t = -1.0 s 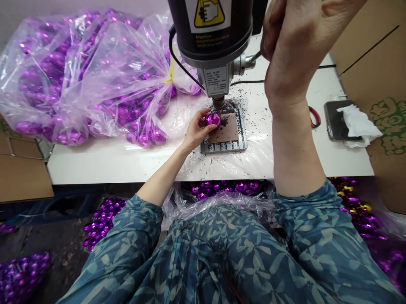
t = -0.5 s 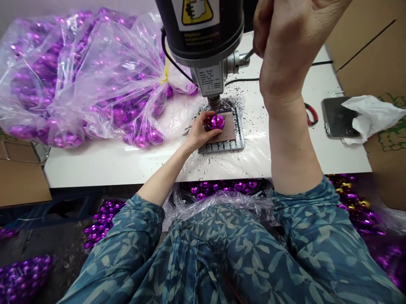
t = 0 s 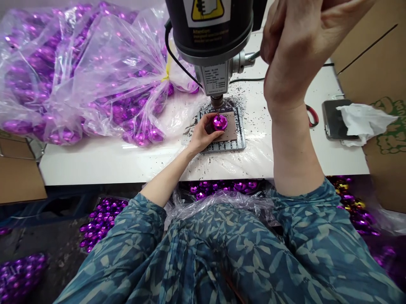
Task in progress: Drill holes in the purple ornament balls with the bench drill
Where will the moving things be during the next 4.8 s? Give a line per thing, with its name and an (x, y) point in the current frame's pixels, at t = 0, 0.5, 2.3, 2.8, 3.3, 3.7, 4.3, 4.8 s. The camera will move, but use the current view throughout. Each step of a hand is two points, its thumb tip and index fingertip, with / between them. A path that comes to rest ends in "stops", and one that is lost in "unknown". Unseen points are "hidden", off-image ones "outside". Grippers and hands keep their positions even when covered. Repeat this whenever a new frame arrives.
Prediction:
metal drill feed lever: (256, 56) (254, 66) hidden (253, 44) (253, 39) (252, 35) (252, 48) (253, 48)
purple ornament ball: hidden hidden hidden hidden (168, 83) (171, 87) (207, 123) (219, 121)
left hand: (226, 133)/(218, 116) (226, 131)/(218, 115) (224, 199)/(224, 180) (205, 136)/(202, 143) (177, 89)/(176, 85) (177, 87)/(176, 84) (208, 122)/(202, 119) (222, 126)/(213, 116)
right hand: outside/(275, 33) (287, 41)/(258, 72) unknown

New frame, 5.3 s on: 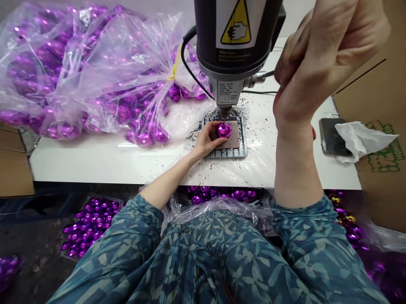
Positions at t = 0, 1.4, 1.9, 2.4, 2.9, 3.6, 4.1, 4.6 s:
purple ornament ball: (175, 93) (175, 93) (175, 93) (175, 93) (173, 89) (204, 122) (219, 128) (224, 131)
left hand: (228, 139)/(221, 124) (228, 139)/(219, 125) (208, 205)/(215, 198) (185, 114)/(189, 110) (185, 96)/(180, 89) (201, 123)/(202, 116) (220, 135)/(215, 120) (228, 140)/(222, 124)
right hand: outside/(293, 44) (320, 19)/(299, 85) unknown

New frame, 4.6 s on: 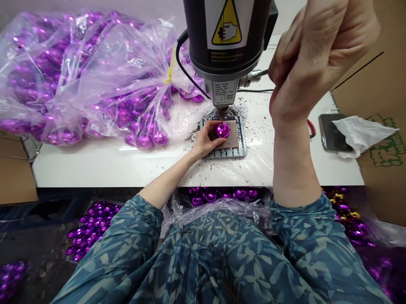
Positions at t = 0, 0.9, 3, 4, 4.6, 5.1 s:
metal drill feed lever: (263, 73) (260, 85) (260, 69) (262, 74) stops
purple ornament ball: hidden hidden hidden (204, 128) (216, 127) (221, 128)
left hand: (227, 140)/(221, 124) (227, 140)/(220, 124) (186, 107)/(180, 99) (199, 119)/(203, 119) (219, 133)/(212, 119) (226, 137)/(218, 121)
right hand: outside/(287, 36) (284, 87)/(279, 116) outside/(288, 49) outside/(288, 40) outside/(286, 45) outside/(287, 47)

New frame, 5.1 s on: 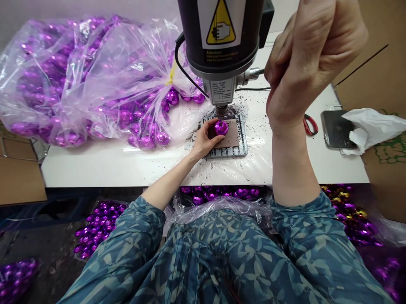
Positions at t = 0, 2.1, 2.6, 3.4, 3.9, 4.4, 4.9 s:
purple ornament ball: (221, 127) (214, 182) hidden hidden hidden hidden hidden
purple ornament ball: (199, 97) (199, 97) (199, 97) (191, 95) (203, 123) (219, 126) (223, 129)
left hand: (226, 136)/(219, 120) (219, 190)/(215, 176) (189, 129)/(194, 129) (196, 100)/(194, 90) (202, 123)/(199, 113) (220, 129)/(214, 120) (228, 136)/(220, 124)

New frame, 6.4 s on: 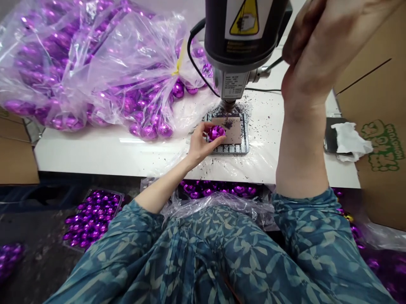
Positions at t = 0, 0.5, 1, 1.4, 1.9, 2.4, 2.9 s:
metal drill feed lever: hidden hidden (278, 57) (279, 56) (278, 59) (280, 61) (276, 68)
purple ornament ball: (178, 89) (178, 89) (178, 86) (192, 96) (214, 120) (226, 124) (228, 125)
left hand: (224, 140)/(215, 130) (194, 200)/(200, 189) (182, 91)/(186, 88) (193, 98)/(189, 88) (214, 119)/(210, 116) (228, 131)/(221, 118) (230, 134)/(225, 119)

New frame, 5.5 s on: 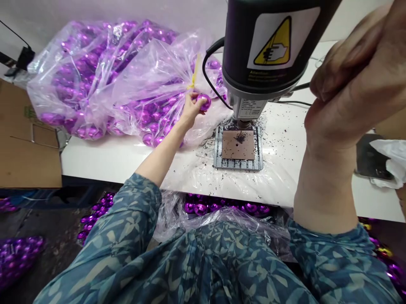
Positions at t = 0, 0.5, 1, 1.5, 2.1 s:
metal drill feed lever: (302, 87) (301, 92) (305, 95) (307, 95) (301, 104)
purple ornament ball: hidden (213, 140) (232, 140) (241, 145) (242, 145)

